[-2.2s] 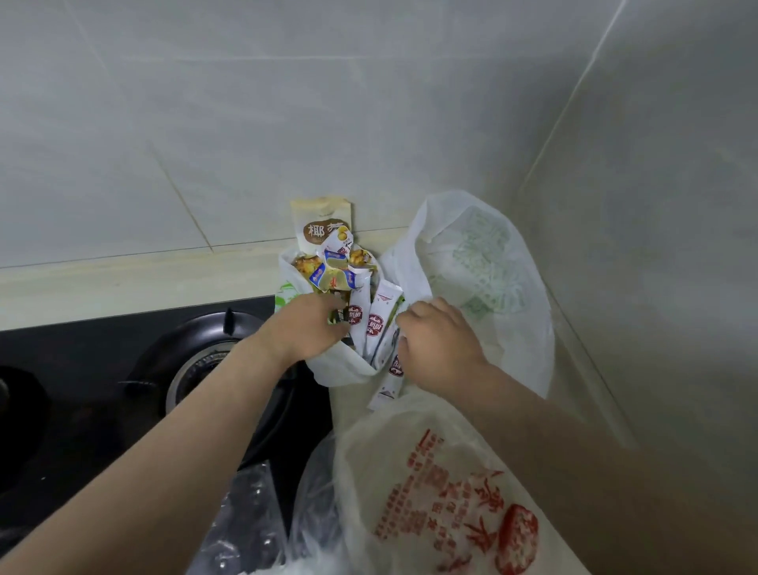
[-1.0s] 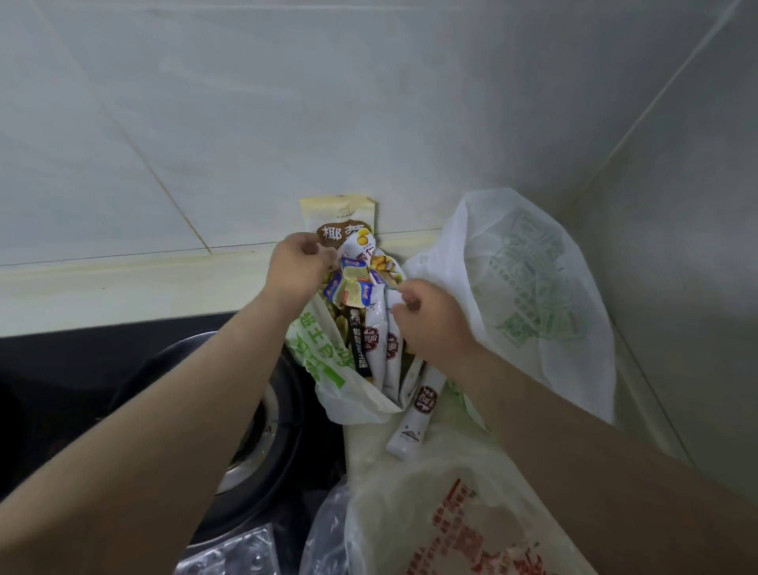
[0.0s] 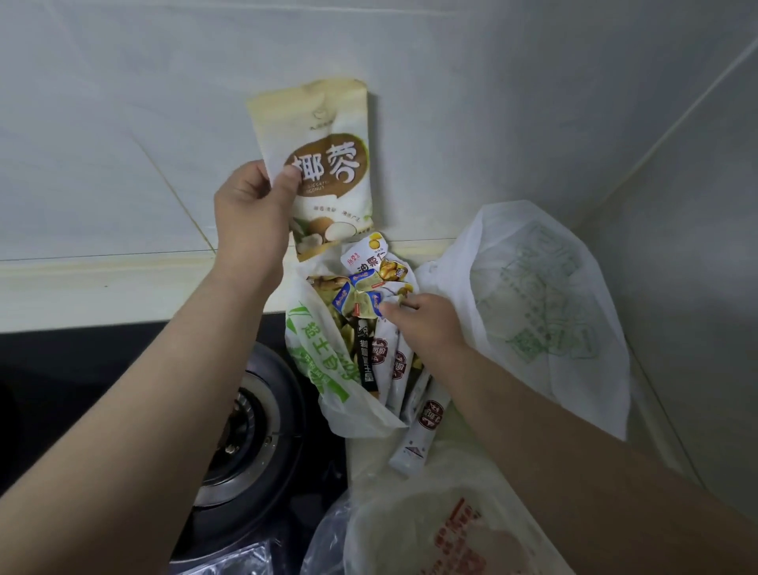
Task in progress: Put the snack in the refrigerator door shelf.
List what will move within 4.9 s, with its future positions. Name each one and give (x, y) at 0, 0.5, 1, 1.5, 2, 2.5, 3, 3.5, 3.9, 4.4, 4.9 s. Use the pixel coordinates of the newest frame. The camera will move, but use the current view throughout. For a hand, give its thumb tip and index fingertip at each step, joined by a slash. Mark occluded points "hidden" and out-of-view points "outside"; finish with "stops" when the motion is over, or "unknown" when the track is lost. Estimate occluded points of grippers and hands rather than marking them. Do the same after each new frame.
yellow shredded coconut packet: (317, 167) (291, 299) (293, 345) (283, 355) (232, 432) outside hidden hidden hidden hidden hidden
bunch of white milk powder sachets: (390, 358) (386, 354) (385, 344) (411, 335) (409, 413) (235, 564) hidden hidden hidden hidden hidden
left hand: (292, 171)/(301, 178) (262, 290)/(274, 298) (265, 335)/(278, 340) (249, 340)/(265, 349) (178, 417)/(208, 418) outside unknown
right hand: (382, 304)/(393, 319) (388, 313)/(395, 327) (374, 352)/(380, 334) (400, 334)/(400, 315) (403, 402)/(375, 382) (222, 543)/(150, 539) unknown

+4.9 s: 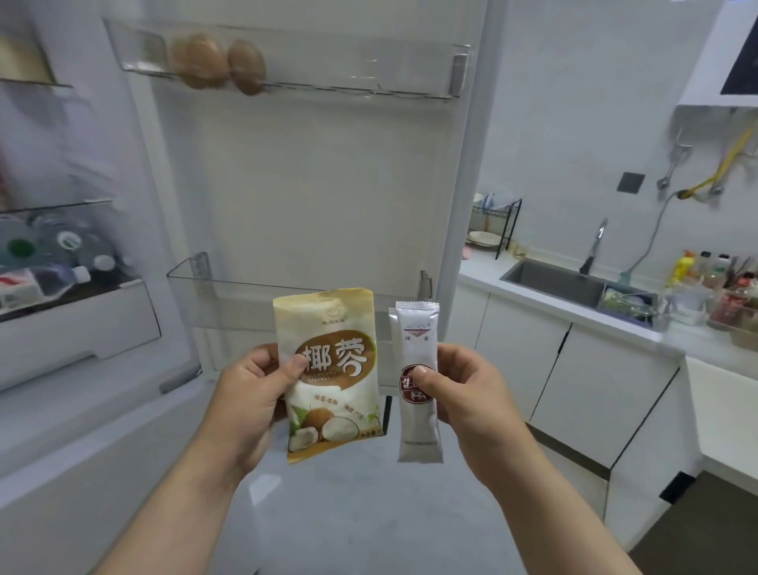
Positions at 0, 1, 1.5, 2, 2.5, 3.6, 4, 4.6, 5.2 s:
yellow shredded coconut packet: (330, 372) (247, 223) (230, 226) (224, 256) (221, 263) (228, 270) stops
bunch of white milk powder sachets: (417, 382) (320, 248) (287, 223) (275, 252) (273, 260) (275, 278) stops
left hand: (301, 357)/(307, 354) (221, 211)/(224, 207) (208, 216)/(217, 206) (210, 246)/(213, 233) (213, 249)/(209, 233) (200, 247)/(200, 234) (201, 246)/(205, 236) (209, 250)/(216, 242) (216, 246)/(222, 236)
right hand: (415, 374)/(413, 354) (318, 241)/(312, 227) (285, 218)/(283, 206) (272, 248)/(267, 238) (270, 256)/(261, 246) (275, 277)/(263, 270) (274, 278)/(258, 273) (265, 278)/(257, 276) (275, 278)/(272, 282)

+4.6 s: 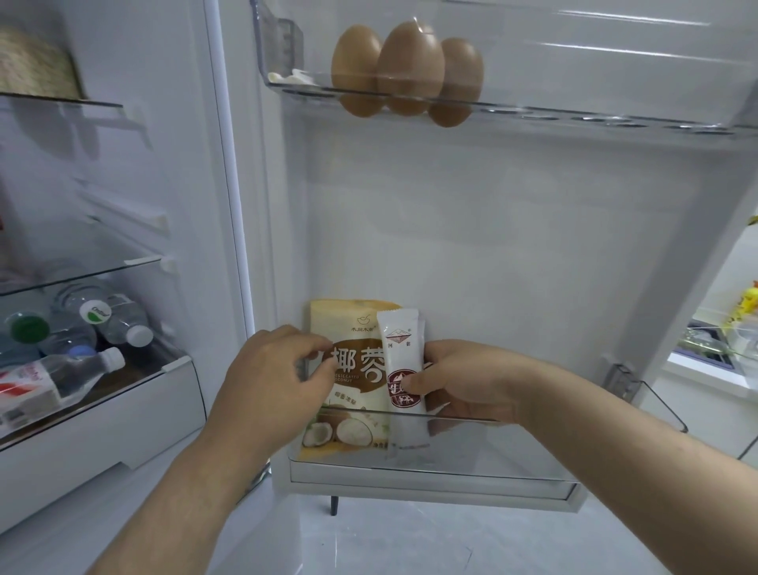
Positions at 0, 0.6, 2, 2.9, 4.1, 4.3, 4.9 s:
left hand: (330, 349)/(333, 333) (343, 345)/(344, 325) outside outside unknown
right hand: (406, 386)/(389, 380) (421, 386)/(411, 388) outside unknown

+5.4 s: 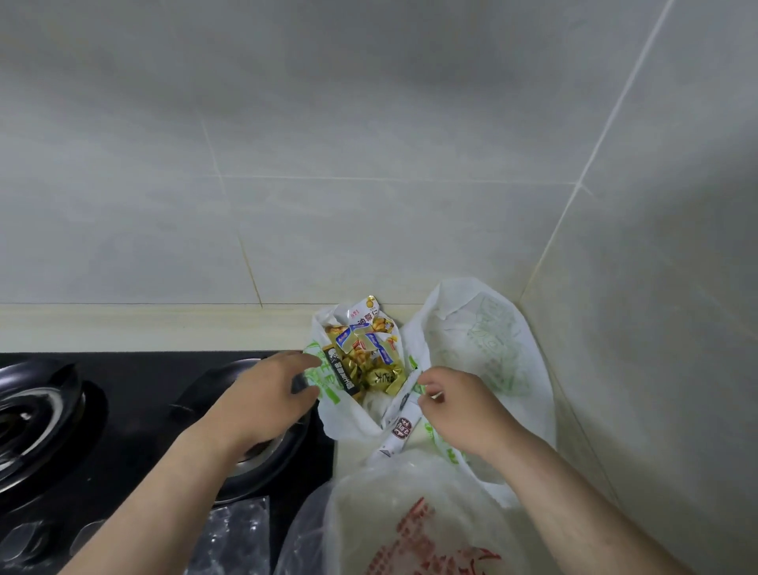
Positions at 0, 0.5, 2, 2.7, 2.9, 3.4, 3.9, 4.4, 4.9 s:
white milk powder sachet: (400, 429) (400, 429) (409, 414) (425, 369) (450, 378) (623, 521) outside hidden hidden
white milk powder sachet: (400, 397) (400, 397) (396, 385) (378, 357) (390, 354) (536, 431) outside hidden hidden
left hand: (315, 387)/(326, 361) (344, 372)/(349, 356) (383, 386)/(392, 384) (377, 362)/(379, 367) (398, 353)/(398, 362) (541, 443)/(559, 441) outside unknown
right hand: (422, 396)/(413, 379) (428, 391)/(429, 397) (418, 405)/(417, 398) (427, 371)/(419, 354) (454, 371)/(445, 354) (633, 506)/(631, 479) outside unknown

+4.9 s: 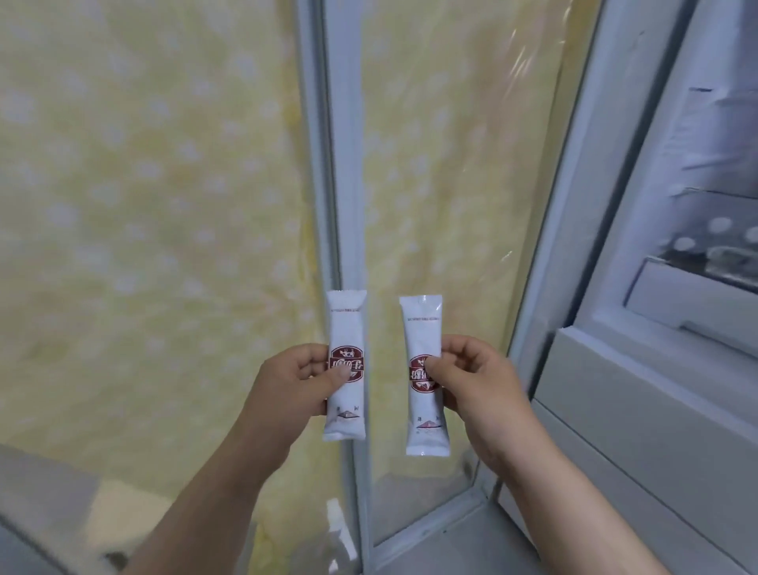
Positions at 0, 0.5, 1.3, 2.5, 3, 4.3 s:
white milk powder sachet: (424, 375) (550, 331) (749, 339) outside outside outside
white milk powder sachet: (346, 365) (487, 320) (669, 334) outside outside outside
left hand: (343, 372)/(349, 361) (483, 324)/(489, 318) (665, 334)/(674, 331) outside outside outside
right hand: (424, 365)/(419, 351) (558, 338)/(554, 322) outside outside outside outside

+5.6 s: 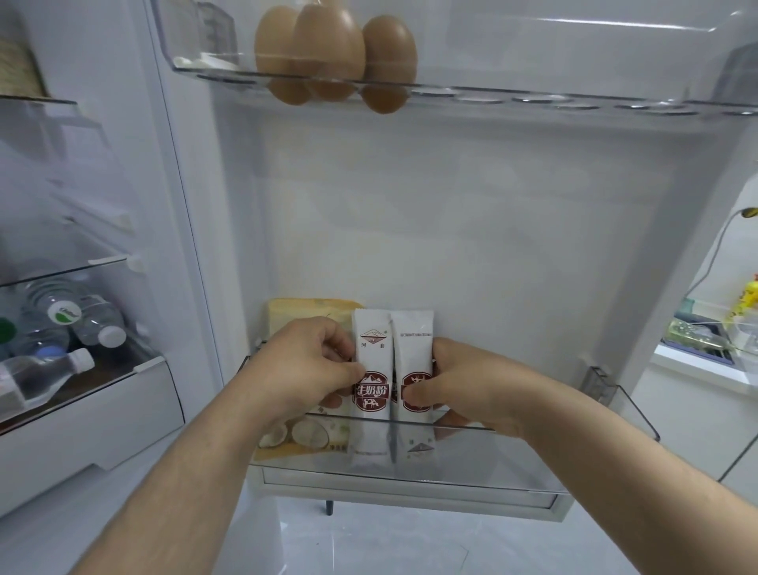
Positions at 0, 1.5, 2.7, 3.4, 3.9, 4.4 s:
left hand: (360, 369)/(350, 360) (455, 355)/(451, 316) outside unknown
right hand: (402, 395)/(386, 372) (506, 368)/(492, 336) unknown

